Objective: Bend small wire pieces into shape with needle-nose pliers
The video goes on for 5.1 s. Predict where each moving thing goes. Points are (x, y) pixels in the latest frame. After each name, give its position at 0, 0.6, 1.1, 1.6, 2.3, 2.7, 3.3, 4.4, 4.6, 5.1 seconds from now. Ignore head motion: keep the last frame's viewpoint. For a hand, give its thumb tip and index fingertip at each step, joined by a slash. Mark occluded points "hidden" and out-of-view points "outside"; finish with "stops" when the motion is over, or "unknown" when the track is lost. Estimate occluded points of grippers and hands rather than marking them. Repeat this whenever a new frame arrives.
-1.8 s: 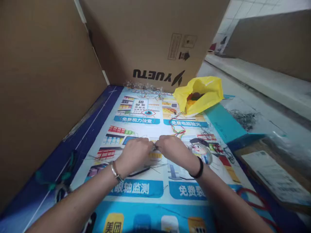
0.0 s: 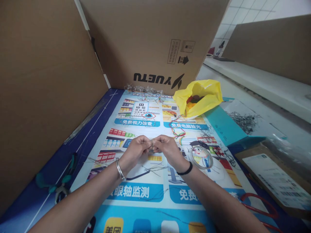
small bent wire piece: (152, 144) (139, 136) (144, 142) stops
left hand: (152, 143)/(150, 146) (133, 134)/(132, 136) (133, 136)/(132, 137) (135, 136)/(134, 137) (138, 136)/(136, 138) (138, 137)/(137, 139) (140, 138)/(137, 140) (147, 173)/(149, 163) (148, 171)/(151, 165) (147, 167)/(145, 165)
right hand: (152, 141)/(153, 143) (162, 143)/(160, 147) (166, 156)/(166, 160) (162, 162)/(161, 164) (162, 160)/(163, 163) (162, 159)/(163, 164) (160, 164)/(162, 163) (162, 164)/(161, 163) (161, 163)/(162, 165) (159, 165)/(161, 167)

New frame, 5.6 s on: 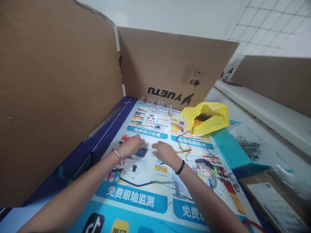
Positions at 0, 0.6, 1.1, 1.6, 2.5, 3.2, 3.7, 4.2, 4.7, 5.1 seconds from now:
yellow-handled needle-nose pliers: (172, 161) (174, 161) (178, 163) (190, 147) (170, 139) (167, 141) (166, 146) (170, 149) (174, 150) (180, 152)
small bent wire piece: (148, 148) (153, 151) (157, 149) (164, 145) (160, 143) (159, 145) (158, 146) (161, 148) (163, 153) (162, 150)
left hand: (141, 147)/(144, 147) (150, 149)/(149, 150) (151, 149)/(152, 149) (162, 145)/(163, 147) (160, 143)/(158, 143) (159, 142)/(157, 145) (157, 142)/(156, 145) (160, 146)/(159, 148) (162, 150)/(159, 153) (161, 146)/(159, 150)
right hand: (156, 153)/(155, 150) (179, 166)/(174, 153) (179, 167)/(176, 162) (176, 149)/(175, 149) (162, 141)/(162, 141) (160, 147)/(160, 145) (159, 148)/(160, 148) (163, 152)/(163, 148) (164, 157)/(165, 154) (173, 156)/(172, 153)

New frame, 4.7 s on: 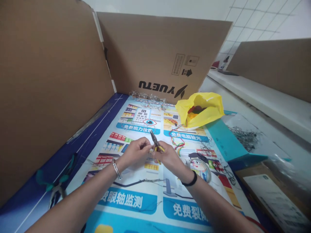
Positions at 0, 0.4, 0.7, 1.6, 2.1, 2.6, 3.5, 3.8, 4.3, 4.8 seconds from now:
yellow-handled needle-nose pliers: (156, 144) (165, 148) (164, 154) (158, 158) stops
left hand: (150, 146)/(148, 149) (149, 142)/(147, 146) (147, 139)/(146, 143) (147, 139)/(147, 141) (148, 140)/(147, 143) stops
right hand: (153, 153)/(153, 150) (162, 151)/(162, 148) (163, 157)/(163, 151) (158, 160)/(157, 169) (159, 159)/(157, 168) (158, 159)/(156, 168) (160, 158)/(158, 167) (159, 159)/(160, 170) (161, 160)/(159, 169) (158, 160)/(157, 168)

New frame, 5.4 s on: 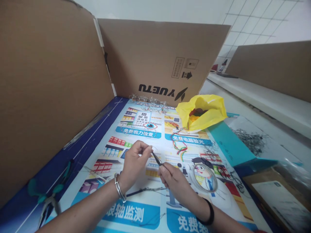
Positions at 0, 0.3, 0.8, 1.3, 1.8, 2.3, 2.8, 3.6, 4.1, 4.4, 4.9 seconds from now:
small bent wire piece: (152, 150) (150, 153) (151, 152) (151, 150) (152, 149) (152, 152) (152, 158) (150, 153) stops
left hand: (151, 148)/(149, 150) (150, 147)/(147, 151) (150, 147)/(148, 149) (150, 146)/(149, 149) (150, 148)/(149, 151) (151, 149)/(150, 153) (153, 154)/(150, 157) (150, 146)/(147, 151) stops
right hand: (160, 167)/(161, 177) (159, 172)/(164, 180) (160, 168)/(163, 177) (160, 167)/(162, 177) (161, 167)/(161, 177) (161, 170)/(166, 178) (163, 172)/(165, 172) (160, 169)/(164, 181) stops

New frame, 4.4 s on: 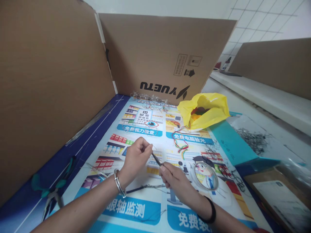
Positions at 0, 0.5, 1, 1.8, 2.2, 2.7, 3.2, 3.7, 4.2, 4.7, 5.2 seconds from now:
yellow-handled needle-nose pliers: (160, 164) (160, 165) (160, 165) (160, 165) (161, 166) (163, 166) (163, 166) (163, 169) (170, 155) (167, 160) (166, 159)
left hand: (152, 145)/(149, 150) (151, 145)/(148, 150) (151, 145)/(148, 150) (151, 145)/(148, 150) (151, 145)/(148, 151) (154, 150)/(152, 153) (155, 147)/(152, 150) (155, 147)/(153, 151) (151, 142)/(153, 144) (153, 146)/(152, 150) (154, 146)/(153, 151)
right hand: (162, 166)/(163, 178) (162, 168)/(162, 178) (161, 167)/(163, 178) (161, 168)/(163, 178) (160, 168)/(165, 177) (163, 170)/(168, 176) (164, 168)/(167, 180) (168, 168)/(164, 183) (170, 159)/(173, 154) (171, 163)/(170, 155) (170, 163)/(169, 155)

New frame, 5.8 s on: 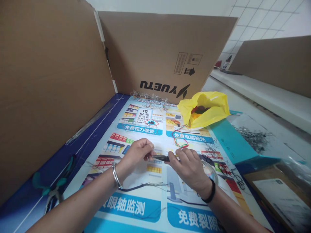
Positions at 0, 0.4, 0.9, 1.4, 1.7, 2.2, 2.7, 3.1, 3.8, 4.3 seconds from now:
small bent wire piece: (153, 153) (154, 153) (154, 152) (155, 153) (156, 150) (155, 147) (155, 149) (154, 150) (156, 148) (156, 149)
right hand: (170, 162)/(169, 154) (166, 163)/(171, 158) (166, 163)/(170, 161) (165, 164)/(168, 162) (166, 161)/(168, 159) (167, 160)/(167, 157) (165, 162)/(168, 160) (165, 162)/(167, 161) stops

